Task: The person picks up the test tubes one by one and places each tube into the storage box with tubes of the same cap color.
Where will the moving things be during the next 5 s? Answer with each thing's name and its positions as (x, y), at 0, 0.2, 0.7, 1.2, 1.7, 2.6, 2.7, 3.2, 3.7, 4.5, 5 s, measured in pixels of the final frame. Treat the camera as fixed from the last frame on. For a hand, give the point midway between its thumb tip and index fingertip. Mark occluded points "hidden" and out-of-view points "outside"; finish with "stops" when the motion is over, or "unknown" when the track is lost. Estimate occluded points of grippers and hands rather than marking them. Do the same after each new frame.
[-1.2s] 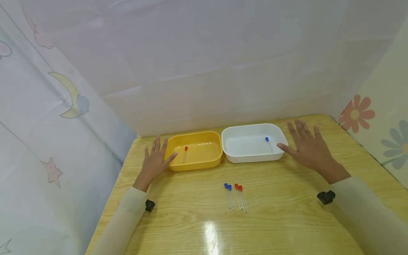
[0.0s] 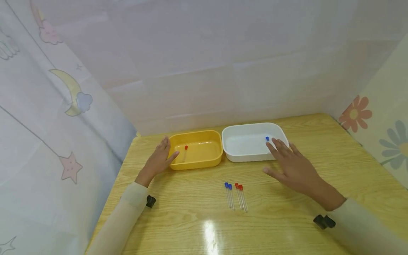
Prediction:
right hand: (271, 157) (268, 159) (258, 167) (251, 173) (248, 179) (246, 193) stops

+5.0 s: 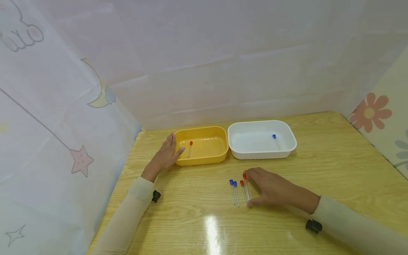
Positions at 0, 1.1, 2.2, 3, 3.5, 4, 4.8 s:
clear test tube with red cap: (247, 189) (241, 184) (231, 180) (226, 174) (226, 169) (224, 164) (221, 161)
right hand: (250, 188) (245, 184) (234, 180) (228, 173) (229, 169) (227, 164) (224, 160)

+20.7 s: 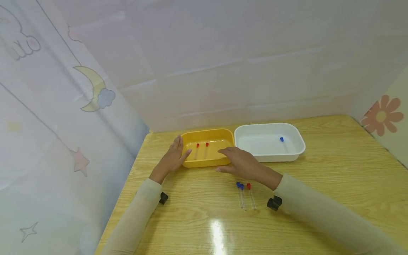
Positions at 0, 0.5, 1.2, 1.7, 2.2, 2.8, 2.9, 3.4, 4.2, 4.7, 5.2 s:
right hand: (221, 162) (225, 164) (231, 168) (236, 173) (241, 178) (250, 184) (251, 185) (254, 192) (254, 196) stops

